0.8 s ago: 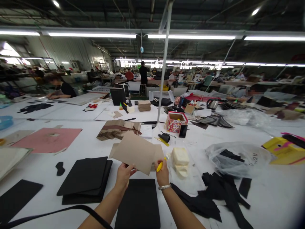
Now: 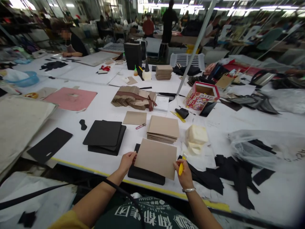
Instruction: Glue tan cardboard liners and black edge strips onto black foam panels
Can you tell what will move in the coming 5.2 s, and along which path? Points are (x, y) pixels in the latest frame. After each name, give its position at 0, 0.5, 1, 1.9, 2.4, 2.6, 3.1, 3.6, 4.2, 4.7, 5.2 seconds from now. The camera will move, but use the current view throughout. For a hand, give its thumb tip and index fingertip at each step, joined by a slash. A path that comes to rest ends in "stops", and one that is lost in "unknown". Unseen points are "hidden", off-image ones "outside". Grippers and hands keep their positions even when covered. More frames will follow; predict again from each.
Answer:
yellow-handled glue brush: (182, 166) (167, 163) (166, 161) (165, 160) (164, 159) (166, 158) (147, 146) (172, 154) (189, 165) (176, 164) (165, 166)
tan cardboard liner: (156, 158) (148, 159) stops
black edge strip: hidden hidden hidden hidden hidden hidden hidden hidden (188, 164) (170, 163) (154, 163)
left hand: (137, 152)/(137, 156) (133, 156)/(133, 159) (133, 156)/(133, 159) (133, 157)/(133, 160) (132, 157)/(131, 159) (133, 155)/(136, 151) (143, 167)/(145, 157) (142, 166)/(145, 158) (144, 166)/(146, 160) (167, 158)/(167, 163) (149, 158)/(149, 162)
right hand: (175, 163)/(177, 163) (164, 161)/(164, 161) (163, 159)/(163, 159) (164, 161)/(164, 159) (162, 161)/(163, 159) (163, 159)/(166, 157) (146, 144)/(144, 145) (170, 151)/(169, 154) (188, 166)/(187, 163) (175, 164)/(172, 162) (160, 166)/(162, 164)

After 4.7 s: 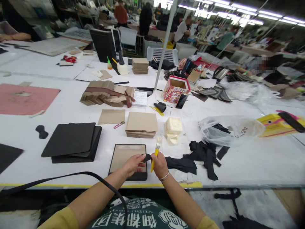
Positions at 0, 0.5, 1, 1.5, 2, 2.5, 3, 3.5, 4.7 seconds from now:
yellow-handled glue brush: (155, 158) (144, 162) (147, 150) (144, 147) (146, 147) (146, 147) (141, 152) (141, 154) hidden
black edge strip: (149, 158) (133, 161) (129, 149) (128, 146) (129, 146) (131, 146) (128, 146) (128, 146) hidden
black foam panel: (71, 139) (71, 139) (71, 139) (71, 139) (71, 139) (71, 139) (71, 139) (62, 138) (132, 162)
left hand: (145, 154)/(146, 158) (127, 157)/(128, 161) (116, 147)/(116, 152) (117, 145)/(116, 149) (117, 146)/(116, 150) (121, 148)/(120, 142) (93, 144)/(91, 137) (33, 145)/(29, 144) (125, 150)/(127, 142)
right hand: (154, 158)/(151, 157) (139, 164)/(141, 161) (142, 149)/(145, 148) (141, 146)/(144, 145) (142, 146)/(144, 145) (141, 147)/(142, 145) (141, 154)/(137, 149) (138, 155)/(138, 150) unknown

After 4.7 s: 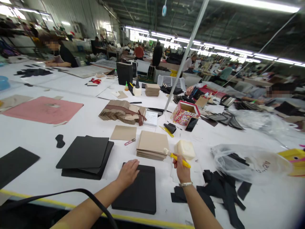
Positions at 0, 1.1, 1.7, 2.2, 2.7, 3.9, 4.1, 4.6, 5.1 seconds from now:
yellow-handled glue brush: hidden (169, 131) (177, 165) (147, 137) (160, 146) (175, 164) (173, 167) (164, 184) (157, 182)
tan cardboard liner: (153, 142) (153, 142) (153, 142) (153, 142) (153, 142) (148, 143) (146, 152) (140, 183) (136, 183)
left hand: (136, 172)/(139, 163) (159, 166)/(160, 152) (160, 160)/(160, 152) (161, 157)/(163, 149) unknown

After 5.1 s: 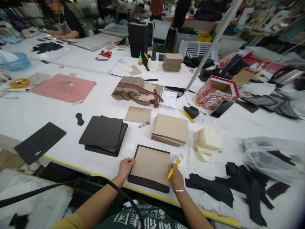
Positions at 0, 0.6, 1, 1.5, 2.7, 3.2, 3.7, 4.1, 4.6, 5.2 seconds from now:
yellow-handled glue brush: (173, 169) (171, 166) (171, 166) (170, 166) (170, 165) (167, 163) (159, 154) (164, 156) (211, 184) (198, 190)
left hand: (135, 160)/(135, 163) (135, 159)/(134, 162) (135, 159)/(135, 162) (135, 159)/(135, 161) (135, 160)/(133, 162) (148, 168)/(153, 160) (151, 176)/(154, 166) (150, 176)/(154, 167) stops
right hand: (170, 168)/(170, 166) (169, 165)/(168, 164) (169, 165)/(169, 165) (169, 165)/(168, 164) (168, 165)/(168, 163) (164, 166)/(164, 160) (158, 152)/(155, 152) (162, 154)/(160, 155) (206, 179)/(203, 174) (197, 189)/(194, 185)

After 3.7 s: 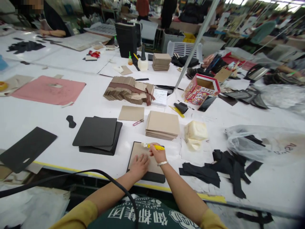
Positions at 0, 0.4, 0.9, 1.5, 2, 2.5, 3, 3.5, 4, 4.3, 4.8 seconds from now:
yellow-handled glue brush: (154, 147) (159, 148) (200, 167) (190, 175) (188, 174) (185, 170) (170, 164) (168, 150) (168, 149) (167, 148) (165, 151)
black edge strip: hidden hidden hidden (196, 173) (192, 173) (178, 174) (153, 160) (150, 147) stops
left hand: (148, 169)/(150, 160) (147, 169)/(150, 160) (146, 169)/(150, 162) (148, 170)/(151, 162) (147, 170)/(150, 162) (172, 170)/(170, 165) (140, 154)/(139, 156) (136, 146)/(136, 150) (136, 146)/(135, 149) (137, 146)/(135, 150) (141, 149)/(140, 146)
right hand: (152, 145)/(150, 145) (157, 147)/(155, 148) (195, 164)/(193, 160) (189, 175)/(187, 172) (188, 175)/(185, 171) (179, 171)/(180, 165) (165, 167)/(167, 163) (163, 149)/(167, 147) (163, 147)/(166, 146) (163, 148)/(166, 146) (161, 150)/(162, 147)

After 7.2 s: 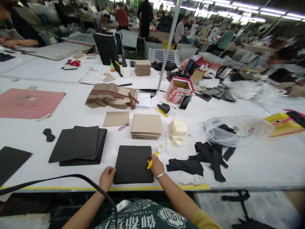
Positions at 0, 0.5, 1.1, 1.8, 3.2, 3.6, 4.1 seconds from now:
yellow-handled glue brush: (153, 159) (193, 145) (184, 147) (185, 131) (164, 116) (173, 138) (184, 143)
left hand: (115, 169)/(114, 171) (122, 168)/(119, 165) (117, 165)/(113, 160) (151, 140)/(152, 131) (152, 141)/(153, 132) (150, 133)/(152, 126) (149, 134)/(150, 129)
right hand: (149, 161)/(150, 158) (191, 142)/(188, 144) (183, 146)/(181, 145) (181, 129)/(179, 132) (163, 117)/(162, 117) (170, 137)/(167, 134) (180, 140)/(178, 136)

